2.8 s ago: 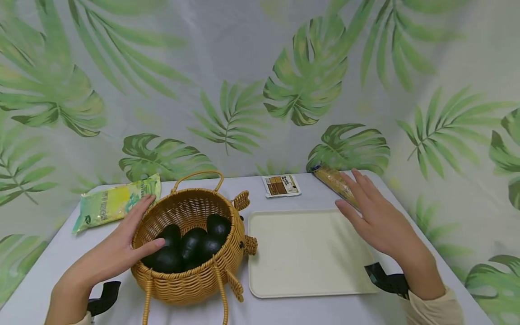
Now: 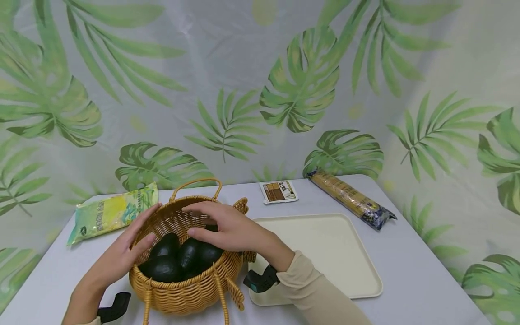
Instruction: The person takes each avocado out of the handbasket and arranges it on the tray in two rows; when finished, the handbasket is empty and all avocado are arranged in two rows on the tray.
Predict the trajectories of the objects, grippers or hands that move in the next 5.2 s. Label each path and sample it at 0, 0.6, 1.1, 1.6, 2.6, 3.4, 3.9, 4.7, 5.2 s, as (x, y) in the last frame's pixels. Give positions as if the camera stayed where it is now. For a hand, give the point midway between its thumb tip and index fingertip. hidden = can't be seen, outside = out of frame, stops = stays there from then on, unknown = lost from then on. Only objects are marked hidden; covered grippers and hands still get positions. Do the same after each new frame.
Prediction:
left hand: (164, 217) (154, 220) stops
right hand: (191, 220) (181, 229) (169, 239) (163, 252) (161, 265) (167, 261) (166, 264) (165, 258) (165, 250)

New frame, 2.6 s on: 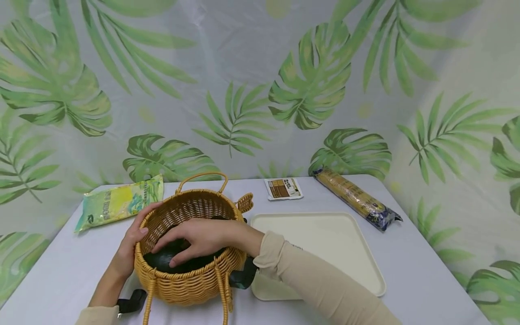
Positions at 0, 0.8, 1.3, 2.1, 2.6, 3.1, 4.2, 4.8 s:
dark green avocado: (165, 259) (165, 256) (166, 259) (166, 256) (165, 254) (170, 258) (170, 259) (169, 249)
right hand: (167, 256) (172, 253) (171, 256) (170, 250) (171, 242) (172, 243) (171, 256) (175, 242)

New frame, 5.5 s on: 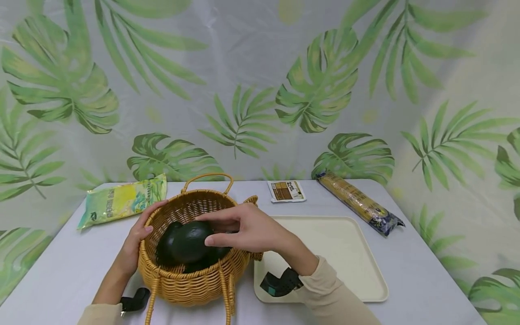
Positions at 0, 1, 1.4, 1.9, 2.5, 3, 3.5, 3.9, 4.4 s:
dark green avocado: (191, 242) (199, 249) (205, 248) (174, 256) (174, 256) (174, 256) (174, 257) (173, 257) (173, 251)
right hand: (206, 230) (217, 232) (222, 232) (209, 240) (180, 244) (178, 243) (181, 253) (179, 254) (178, 238)

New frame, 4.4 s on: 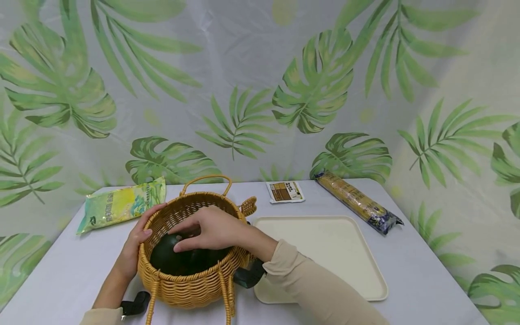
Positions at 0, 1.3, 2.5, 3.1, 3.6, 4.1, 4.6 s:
dark green avocado: (171, 254) (219, 232) (265, 218) (277, 218) (282, 229) stops
right hand: (177, 241) (234, 211) (274, 203) (282, 203) (282, 215) (282, 211) (280, 222)

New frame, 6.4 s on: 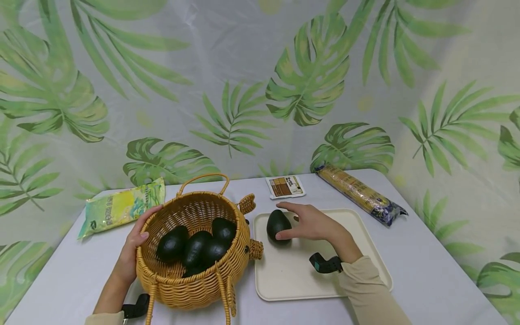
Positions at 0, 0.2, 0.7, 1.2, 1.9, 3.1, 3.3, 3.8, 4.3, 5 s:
right hand: (280, 219) (281, 220) (278, 205) (259, 200) (225, 215) (195, 235) (196, 241) (198, 245) (197, 238) (199, 249)

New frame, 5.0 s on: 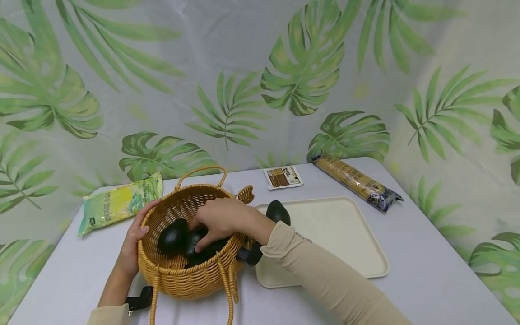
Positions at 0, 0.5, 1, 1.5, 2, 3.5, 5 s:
dark green avocado: (194, 243) (194, 247) (195, 249) (197, 246) (199, 239) (199, 221) (195, 244)
right hand: (198, 241) (199, 243) (203, 249) (205, 248) (195, 238) (194, 212) (199, 240)

